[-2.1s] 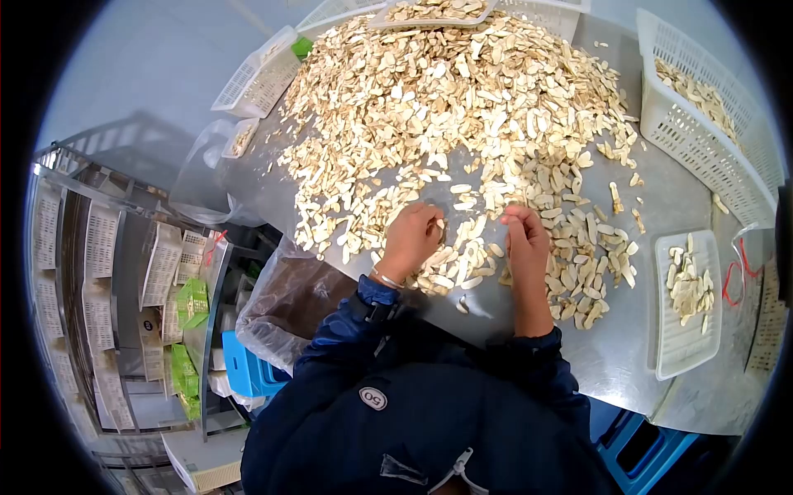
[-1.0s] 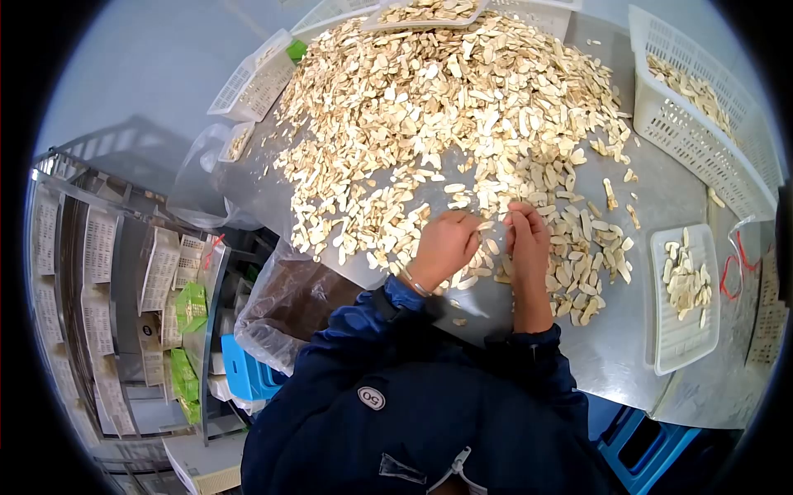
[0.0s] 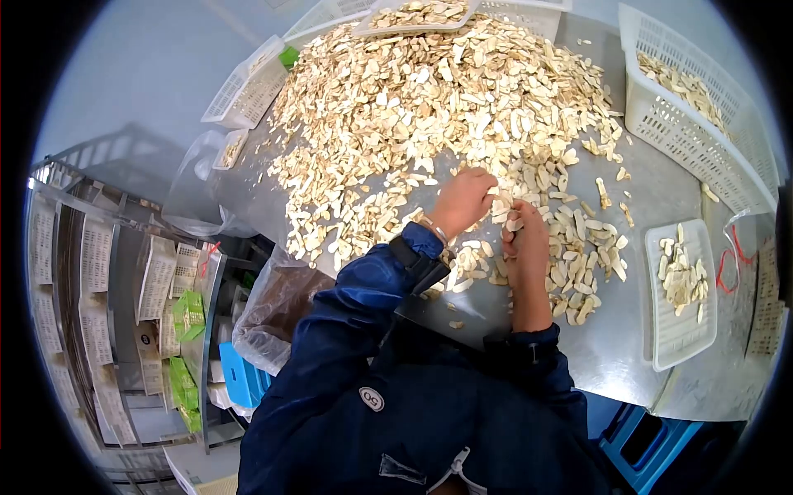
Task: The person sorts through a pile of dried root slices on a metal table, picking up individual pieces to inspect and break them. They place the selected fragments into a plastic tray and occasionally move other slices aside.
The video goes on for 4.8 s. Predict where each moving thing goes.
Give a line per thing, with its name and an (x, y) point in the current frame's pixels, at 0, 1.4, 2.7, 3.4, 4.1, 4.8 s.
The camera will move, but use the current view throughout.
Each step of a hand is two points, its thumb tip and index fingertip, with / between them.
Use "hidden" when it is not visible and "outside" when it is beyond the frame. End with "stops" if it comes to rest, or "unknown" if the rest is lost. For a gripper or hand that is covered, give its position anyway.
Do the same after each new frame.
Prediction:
left hand: (492, 192)/(493, 185) (479, 205)/(477, 197) (473, 215)/(475, 209) (475, 183)/(476, 176) (490, 224)/(496, 207) (456, 291)/(460, 277)
right hand: (523, 208)/(518, 201) (491, 217)/(489, 209) (525, 208)/(515, 209) (527, 209)/(519, 209) (502, 209)/(491, 208) (489, 300)/(486, 293)

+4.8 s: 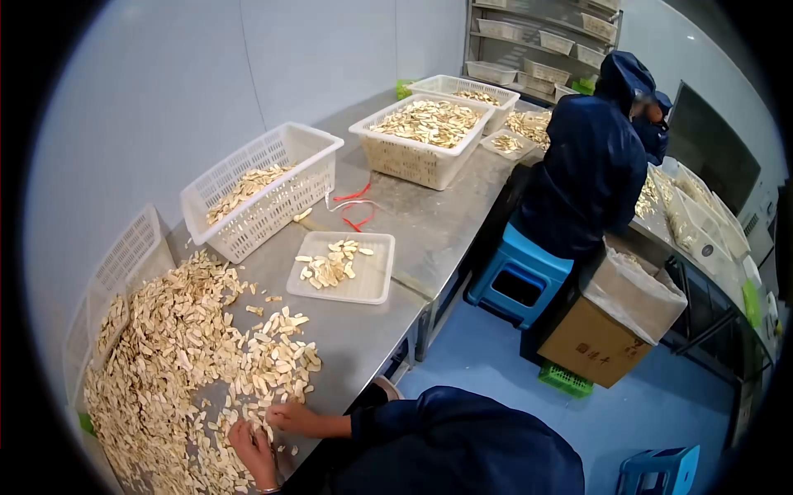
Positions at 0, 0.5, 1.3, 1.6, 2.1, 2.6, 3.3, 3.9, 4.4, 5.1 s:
left hand: (257, 434)/(249, 427) (300, 447)/(290, 441) (282, 435)/(277, 430) (281, 433)/(277, 428) (280, 431)/(276, 425) (279, 430)/(276, 425) (279, 430)/(275, 424) (279, 430)/(274, 425) (279, 429)/(274, 424) (248, 432)/(228, 418)
right hand: (265, 415)/(266, 417) (286, 416)/(283, 413) (292, 418)/(288, 414) (292, 417)/(292, 416) (291, 413)/(290, 413) (289, 413)/(287, 412) (289, 414)/(286, 412) (288, 414)/(284, 411) (288, 414)/(283, 412) (356, 324)/(346, 324)

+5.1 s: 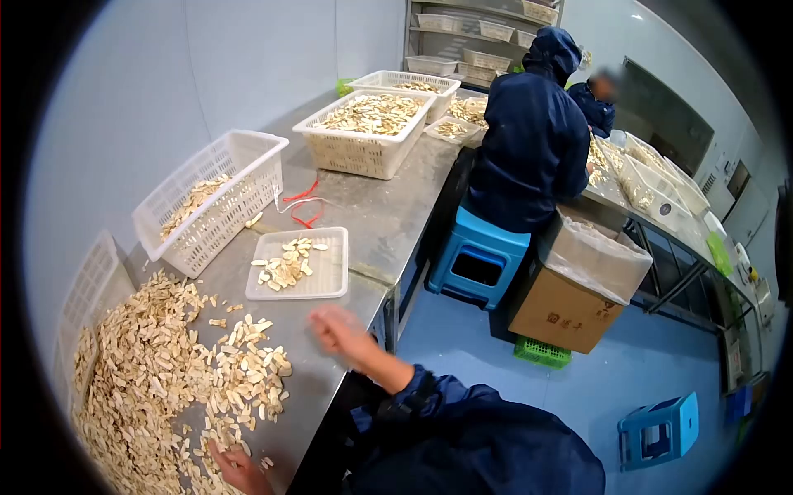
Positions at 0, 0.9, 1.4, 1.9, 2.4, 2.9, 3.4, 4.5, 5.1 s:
long pale root slice: hidden hidden hidden hidden hidden (423, 307) (295, 400) hidden hidden
left hand: (231, 449)/(209, 438) (197, 466)/(150, 451) (195, 471)/(151, 458) (195, 472)/(154, 459) (199, 471)/(156, 457) (253, 466)/(216, 446) (248, 479)/(227, 466) (253, 491)/(237, 478) (292, 489)/(277, 475)
right hand: (319, 314)/(308, 316) (514, 241)/(524, 208) (519, 237)/(531, 204) (518, 235)/(526, 205) (509, 239)/(516, 208) (418, 277)/(402, 272) (277, 382)/(266, 387) (240, 395)/(240, 394) (217, 455)/(200, 440)

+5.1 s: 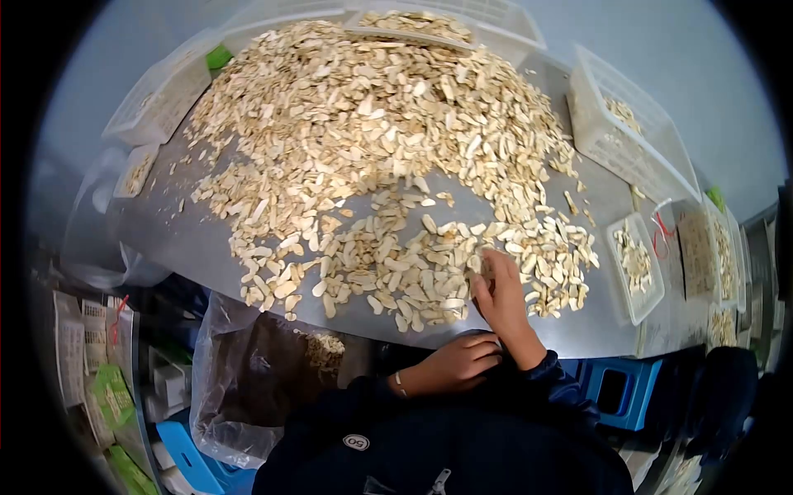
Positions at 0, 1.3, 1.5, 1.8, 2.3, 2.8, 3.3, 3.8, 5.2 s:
small dried root slice: hidden hidden (481, 234) (509, 230) (488, 224) (469, 218) (469, 291) (450, 323) (489, 296)
left hand: (484, 378)/(500, 360) (429, 305)/(432, 294) (430, 302)/(433, 293) (421, 299)/(423, 291) (465, 307)/(476, 299) (462, 291)/(470, 283) (458, 282)/(469, 293) (456, 302)/(466, 303) (452, 283)/(481, 277)
right hand: (478, 276)/(489, 250) (476, 235)/(479, 232) (489, 239)/(488, 240) (513, 233)/(508, 236) (459, 220)/(458, 209) (474, 229)/(478, 227) (477, 281)/(473, 278) (469, 243)/(469, 237) (496, 297)/(484, 295)

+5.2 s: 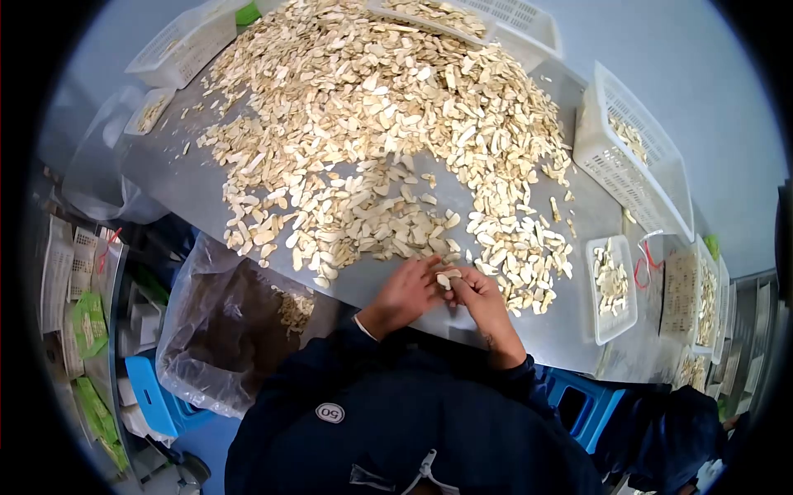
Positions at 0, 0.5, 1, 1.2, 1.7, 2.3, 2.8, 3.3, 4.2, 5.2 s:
small dried root slice: (447, 277) (496, 280) (497, 281) (478, 292) hidden hidden hidden hidden hidden hidden
left hand: (414, 257)/(444, 257) (428, 265)/(454, 270) (435, 272)/(455, 275) (439, 276)/(456, 275) (405, 252)/(400, 229) (427, 268)/(429, 240) (433, 275)/(448, 266) (444, 289)/(460, 287) (443, 286)/(461, 279) (443, 283)/(456, 291)
right hand: (453, 279)/(443, 275) (504, 273)/(494, 278) (503, 274)/(494, 275) (483, 281)/(476, 271) (578, 255)/(570, 246) (500, 238)/(498, 221) (475, 230)/(468, 220) (461, 242)/(454, 231) (461, 251)/(465, 246) (462, 267)/(461, 254)

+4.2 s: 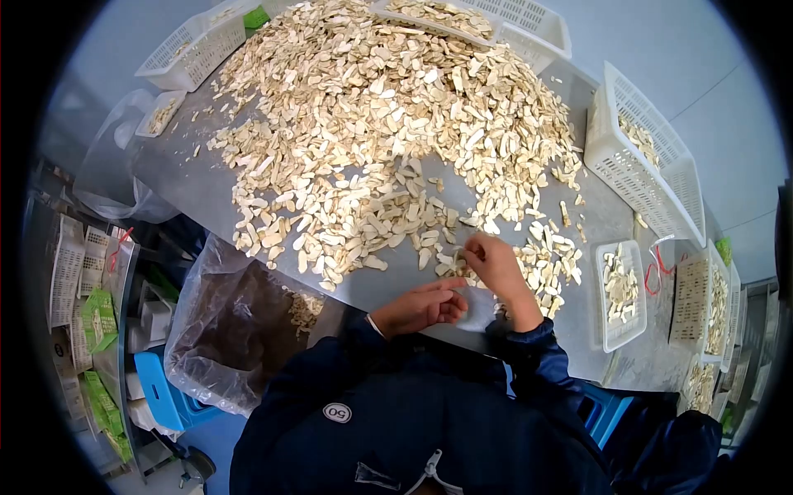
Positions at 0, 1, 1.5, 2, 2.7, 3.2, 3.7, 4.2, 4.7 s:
left hand: (448, 292)/(466, 285) (448, 288)/(461, 296) (445, 283)/(464, 290) (444, 284)/(459, 294) (446, 284)/(463, 290) (444, 287)/(460, 289) (445, 285)/(461, 289) (442, 279)/(457, 295) (446, 284)/(454, 303)
right hand: (467, 256)/(471, 251) (467, 272)/(467, 259) (478, 259)/(476, 255) (487, 236)/(494, 226) (501, 203)/(500, 199) (491, 228)/(488, 216) (483, 253)/(480, 244) (492, 246)/(489, 244) (495, 272)/(489, 259)

